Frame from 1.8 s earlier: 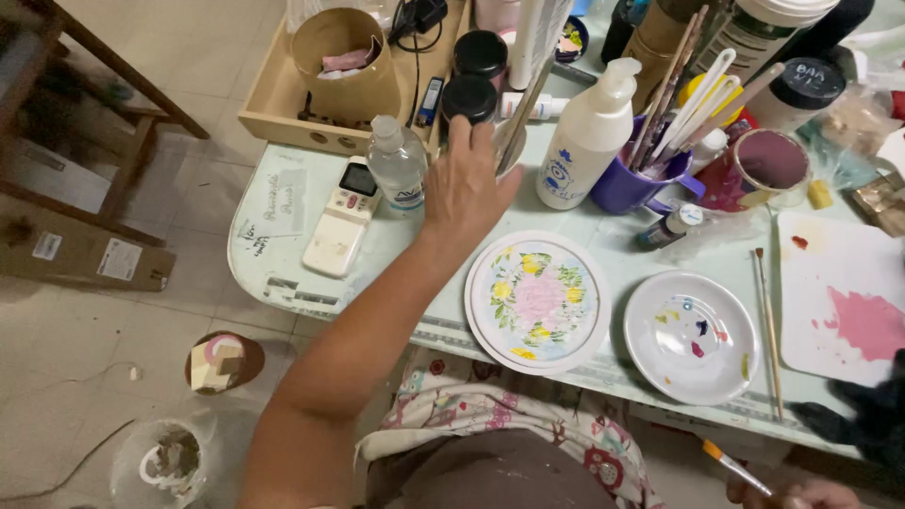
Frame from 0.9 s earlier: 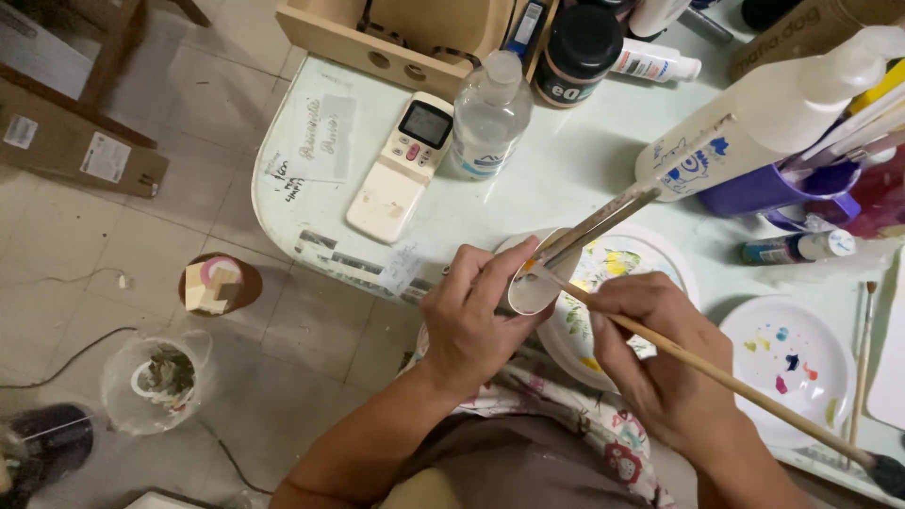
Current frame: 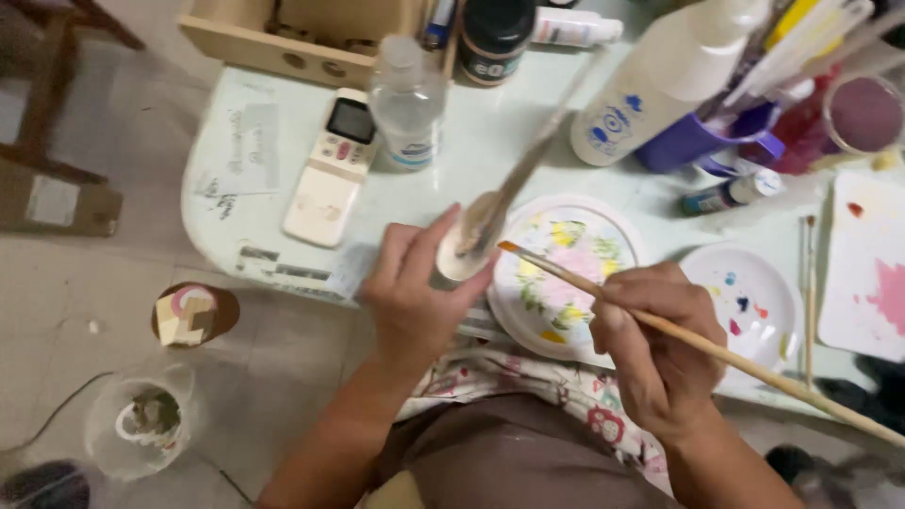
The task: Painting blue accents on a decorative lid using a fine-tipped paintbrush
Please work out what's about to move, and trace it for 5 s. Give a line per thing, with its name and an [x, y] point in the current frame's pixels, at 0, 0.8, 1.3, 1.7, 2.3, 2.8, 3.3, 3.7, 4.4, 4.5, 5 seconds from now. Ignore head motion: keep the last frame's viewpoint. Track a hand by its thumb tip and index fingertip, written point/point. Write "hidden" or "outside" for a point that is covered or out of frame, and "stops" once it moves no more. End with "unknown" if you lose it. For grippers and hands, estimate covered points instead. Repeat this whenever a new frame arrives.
white plastic cup holding brushes: [471, 240] [452, 202] stops
long wooden paintbrush with orange bristles: [700, 344] outside [902, 390] [897, 393] [899, 395] outside outside [902, 420] outside outside outside
left hand: [493, 244]/[453, 208] [446, 267]/[420, 269] [338, 304]/[319, 309] [400, 275]/[376, 297] [465, 266]/[443, 304] [480, 272]/[455, 308] [468, 286]/[438, 319] [491, 281]/[469, 292] [518, 282]/[487, 245] [518, 279]/[490, 245] [505, 276]/[487, 249]
right hand: [615, 310]/[615, 296] [869, 381]/[860, 382] [865, 366]/[854, 369] [858, 366]/[849, 370] [861, 371]/[853, 374] [886, 355]/[871, 369] [875, 370]/[870, 373] [856, 383]/[845, 381] [852, 385]/[846, 382] [851, 385]/[843, 384] [900, 397]/[895, 393]

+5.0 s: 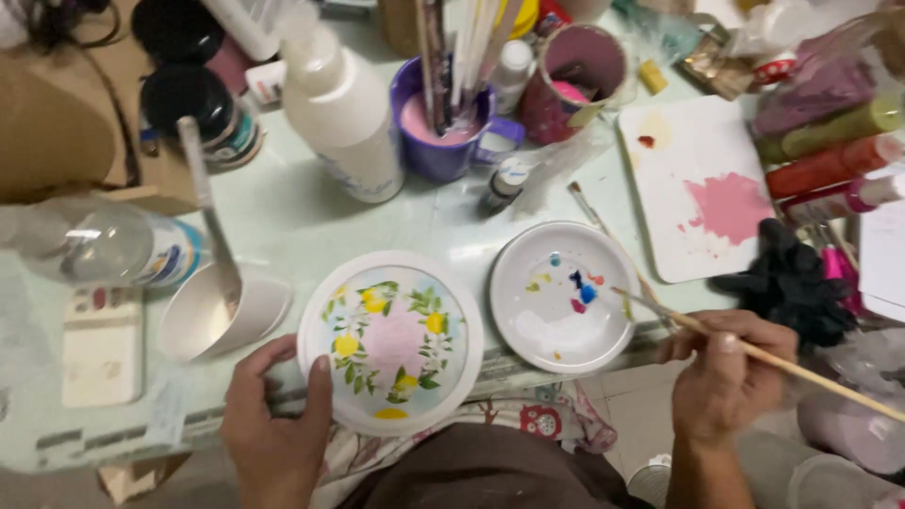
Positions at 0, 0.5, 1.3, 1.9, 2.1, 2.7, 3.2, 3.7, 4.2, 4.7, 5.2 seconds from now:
long wooden paintbrush with orange bristles: [756, 352] [681, 337] [677, 305] [523, 328] [472, 316] [434, 312] [422, 286] stops
round white lid with lemon design: [390, 344] [402, 417] [417, 398] [435, 430] [437, 424] [437, 425] [438, 426] [436, 426] stops
left hand: [318, 362]/[288, 342] [344, 389]/[319, 345] [338, 450]/[329, 387] [378, 455]/[386, 426] [377, 450]/[385, 428] [377, 449]/[386, 421] [381, 443]/[386, 422] stops
right hand: [722, 336]/[723, 329] [710, 341]/[697, 330] [739, 362]/[718, 334] [518, 323]/[513, 332] [459, 315]/[460, 322] [422, 305]/[426, 306] [407, 314]/[411, 324] [408, 314]/[412, 325] [402, 320]/[409, 334] stops

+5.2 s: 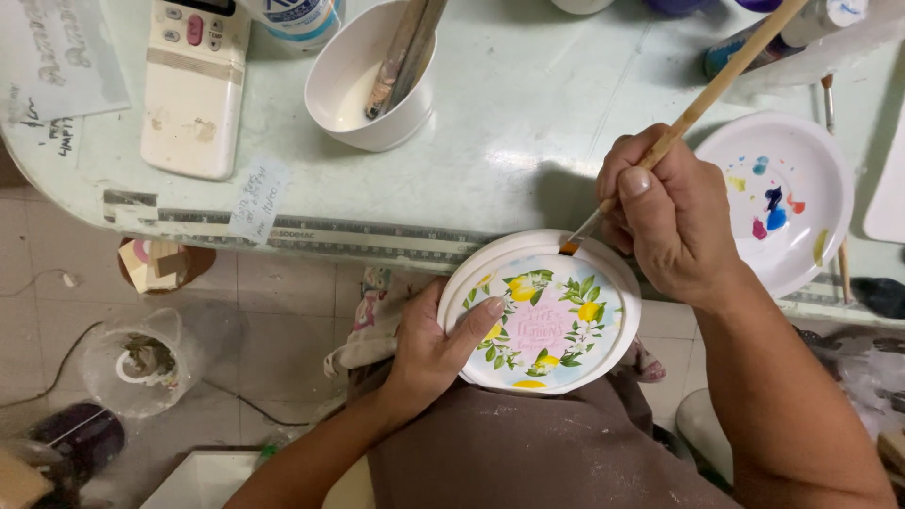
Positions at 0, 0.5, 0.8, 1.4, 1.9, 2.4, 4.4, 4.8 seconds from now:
long wooden paintbrush with orange bristles: [682, 127] [684, 120] [687, 119] [712, 110] outside outside [826, 253] [826, 253]
round white lid with lemon design: [537, 311] [539, 311] [538, 312] [539, 312] [539, 320] [497, 230] [509, 208] [509, 208]
left hand: [497, 306]/[499, 286] [499, 306]/[501, 285] [498, 306]/[503, 286] [499, 308]/[501, 285] [505, 325]/[490, 305] [463, 232]/[390, 156] unknown
right hand: [631, 169]/[604, 192] [636, 165]/[607, 188] [639, 161]/[611, 183] [659, 156]/[625, 177] outside outside unknown

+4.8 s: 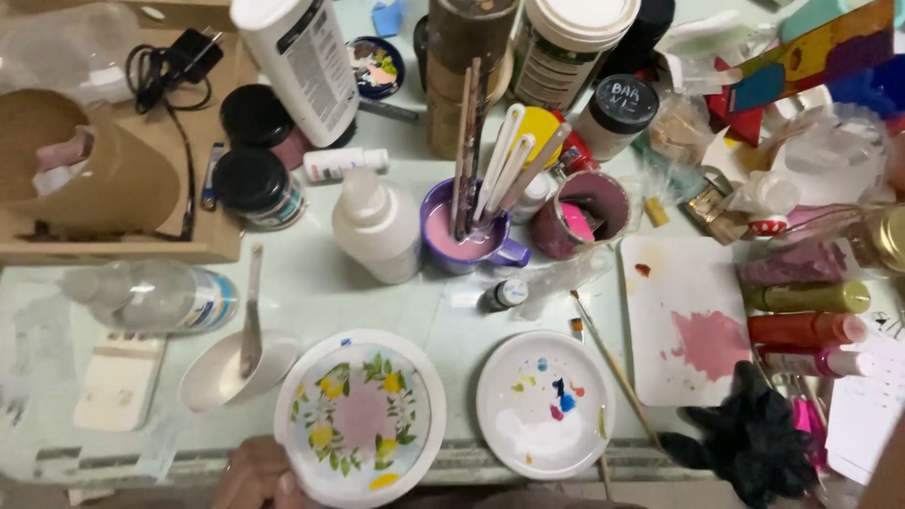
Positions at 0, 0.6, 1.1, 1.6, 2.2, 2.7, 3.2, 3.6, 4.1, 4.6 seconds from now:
long wooden paintbrush with orange bristles: [598, 410] [598, 410] [598, 410] [598, 410] [598, 410] [598, 410] [598, 410] [596, 430] [660, 507] outside
round white lid with lemon design: [359, 417] [359, 417] [359, 417] [359, 417] [359, 417] [359, 417] [359, 417] [357, 411] [373, 459] [377, 431]
clear spray bottle with blue nozzle: hidden hidden outside outside outside [698, 435] [755, 323] [727, 320] stops
left hand: [281, 480]/[288, 496] outside [239, 474]/[249, 495] [250, 471]/[252, 493] [251, 472]/[258, 493] [294, 475]/[269, 443] [322, 467]/[272, 399] [334, 467]/[275, 396] [335, 497]/[276, 421] [334, 448]/[313, 411]

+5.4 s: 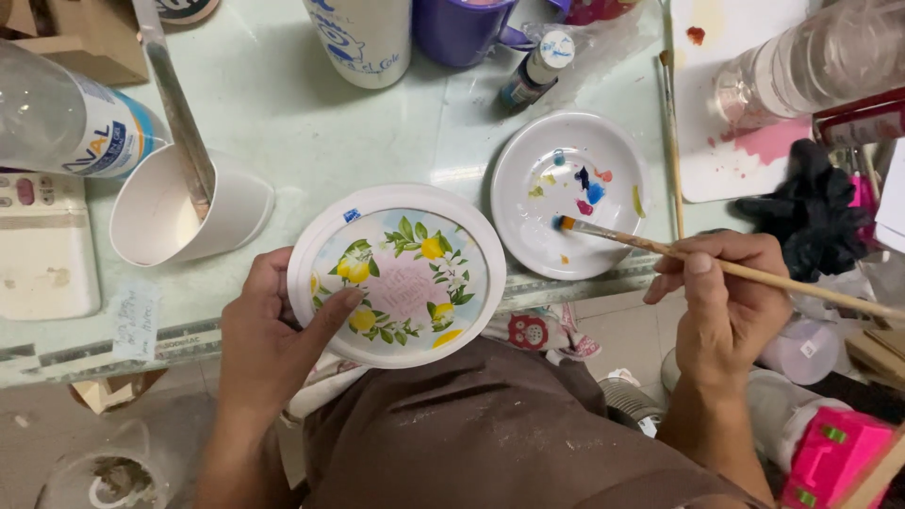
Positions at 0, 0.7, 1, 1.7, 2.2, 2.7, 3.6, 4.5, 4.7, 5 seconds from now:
long wooden paintbrush with orange bristles: [735, 269] [724, 266] [705, 255] [604, 292] [597, 276] [462, 233] [531, 212] [426, 171] [414, 165] [417, 155]
round white lid with lemon design: [397, 276] [396, 293] [399, 340] [383, 346] [385, 341] [379, 368] [382, 321] [375, 321] stops
left hand: [353, 295]/[316, 261] [352, 307]/[326, 266] [369, 329]/[354, 280] [388, 308]/[403, 282] [379, 306]/[376, 272] [318, 364]/[315, 332] [307, 323]/[296, 275] [305, 319]/[289, 279] stops
right hand: [699, 252]/[691, 252] [689, 250]/[681, 245] [743, 264]/[753, 267] [591, 297]/[593, 288] [593, 277]/[594, 272] [468, 230]/[462, 236] [552, 197]/[533, 202] [405, 177]/[402, 180] [399, 179]/[395, 185] [406, 168]/[398, 177]

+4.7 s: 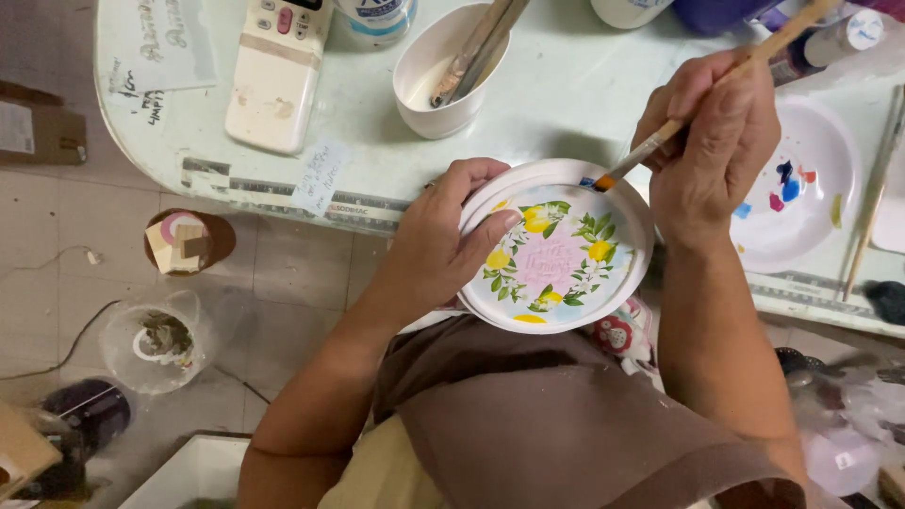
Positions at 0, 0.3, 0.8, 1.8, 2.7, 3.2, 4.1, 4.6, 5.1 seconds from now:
long wooden paintbrush with orange bristles: [718, 91] [721, 82] [715, 54] [715, 53] [720, 52] [749, 46] [747, 26] [763, 20] [753, 20]
right hand: [742, 88]/[683, 106] [740, 83]/[683, 101] [703, 83]/[641, 107] [700, 83]/[640, 111] [705, 84]/[643, 109] [727, 82]/[660, 103] [708, 75]/[644, 98] [725, 68]/[656, 90] [710, 71]/[646, 93]

